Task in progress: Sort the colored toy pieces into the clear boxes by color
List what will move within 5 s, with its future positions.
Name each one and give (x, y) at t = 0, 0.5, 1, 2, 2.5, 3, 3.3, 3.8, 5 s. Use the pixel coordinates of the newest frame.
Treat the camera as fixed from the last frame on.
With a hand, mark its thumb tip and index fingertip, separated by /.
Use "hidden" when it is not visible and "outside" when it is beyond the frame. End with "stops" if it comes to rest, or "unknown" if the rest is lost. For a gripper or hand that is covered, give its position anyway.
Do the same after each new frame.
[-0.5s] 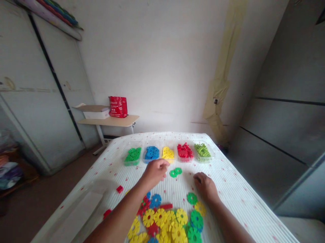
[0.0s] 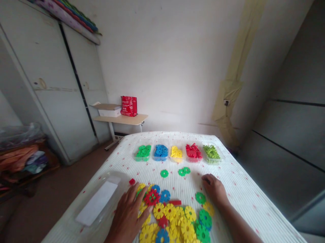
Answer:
small red block: (132, 182) (132, 182) (132, 182) (148, 181) (157, 180) (169, 179) (169, 179) hidden (185, 159)
small red block: (122, 202) (122, 202) hidden hidden (149, 199) (164, 195) (164, 195) (165, 191) hidden
red flower disc: (152, 198) (153, 197) (176, 193) stops
left hand: (146, 207)/(147, 190) (152, 202)/(151, 187) (147, 194)/(146, 183) (150, 184)/(148, 175) (148, 177)/(154, 173) (152, 173)/(158, 170) (139, 179)/(146, 180) stops
right hand: (205, 181)/(202, 181) (205, 182)/(202, 182) (205, 181)/(202, 182) (204, 181)/(202, 183) (205, 181)/(202, 183) (203, 180)/(199, 180) (176, 178)/(172, 175) (165, 193)/(158, 190) (180, 161)/(182, 156)

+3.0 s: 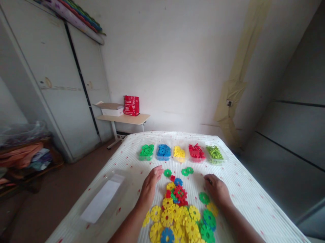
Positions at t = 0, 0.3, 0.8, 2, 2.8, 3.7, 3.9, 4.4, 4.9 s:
small red block: (173, 178) (173, 178) hidden (189, 159) hidden hidden hidden hidden hidden
red flower disc: (180, 194) (180, 194) (180, 194) (180, 194) (180, 194) (185, 191) (188, 203) (191, 197) (199, 146)
left hand: (157, 172)/(162, 169) (143, 178)/(150, 178) (143, 177)/(149, 179) (144, 177)/(150, 181) (156, 183)/(159, 184) (177, 192)/(181, 192) (178, 202)/(183, 203) (184, 204)/(187, 203) (199, 152)/(195, 148)
right hand: (207, 181)/(203, 181) (179, 177)/(175, 174) (169, 192)/(162, 189) (184, 161)/(185, 156) (217, 179)/(217, 185) (218, 184)/(217, 188) stops

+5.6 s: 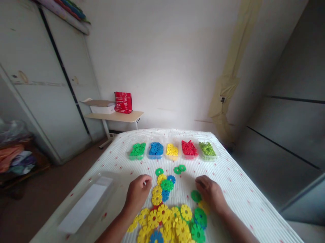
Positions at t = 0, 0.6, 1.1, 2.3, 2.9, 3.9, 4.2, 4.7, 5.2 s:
red flower disc: (155, 210) (155, 210) (159, 211) (192, 151) hidden hidden hidden hidden hidden
yellow flower discs: (157, 196) (157, 196) (157, 196) (157, 196) (157, 196) (150, 184) (166, 147) (171, 150) hidden
left hand: (149, 182)/(153, 181) (141, 188)/(145, 187) (142, 187)/(145, 187) (142, 187)/(145, 187) (149, 196)/(152, 185) (152, 182)/(153, 186) (165, 154)/(163, 151) (155, 176)/(155, 177) (140, 189)/(143, 189)
right hand: (199, 183)/(196, 186) (172, 213)/(171, 217) (157, 227)/(159, 207) (196, 150)/(196, 151) (206, 175)/(206, 177) (206, 177)/(206, 182) (206, 177)/(206, 182) (202, 176)/(199, 178) (177, 172)/(178, 171)

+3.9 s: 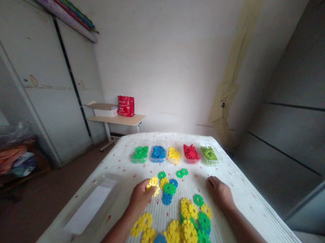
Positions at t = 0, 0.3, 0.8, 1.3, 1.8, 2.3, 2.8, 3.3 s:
yellow flower discs: (153, 186) (169, 150) (174, 153) hidden hidden hidden hidden hidden
pair of green flower discs: (182, 173) (182, 173) (182, 173) (179, 173) (156, 166) (140, 151) hidden hidden
left hand: (155, 185)/(156, 189) (168, 158)/(166, 154) (158, 179)/(158, 180) (143, 191)/(146, 191) (142, 190)/(146, 189) (141, 190)/(146, 189) (159, 202)/(163, 199) (169, 205)/(171, 195)
right hand: (208, 181)/(208, 186) (208, 181)/(208, 186) (204, 180)/(201, 182) (179, 175)/(180, 174) (157, 165)/(157, 164) (162, 157)/(162, 153) (219, 187)/(217, 187) (215, 185)/(213, 186)

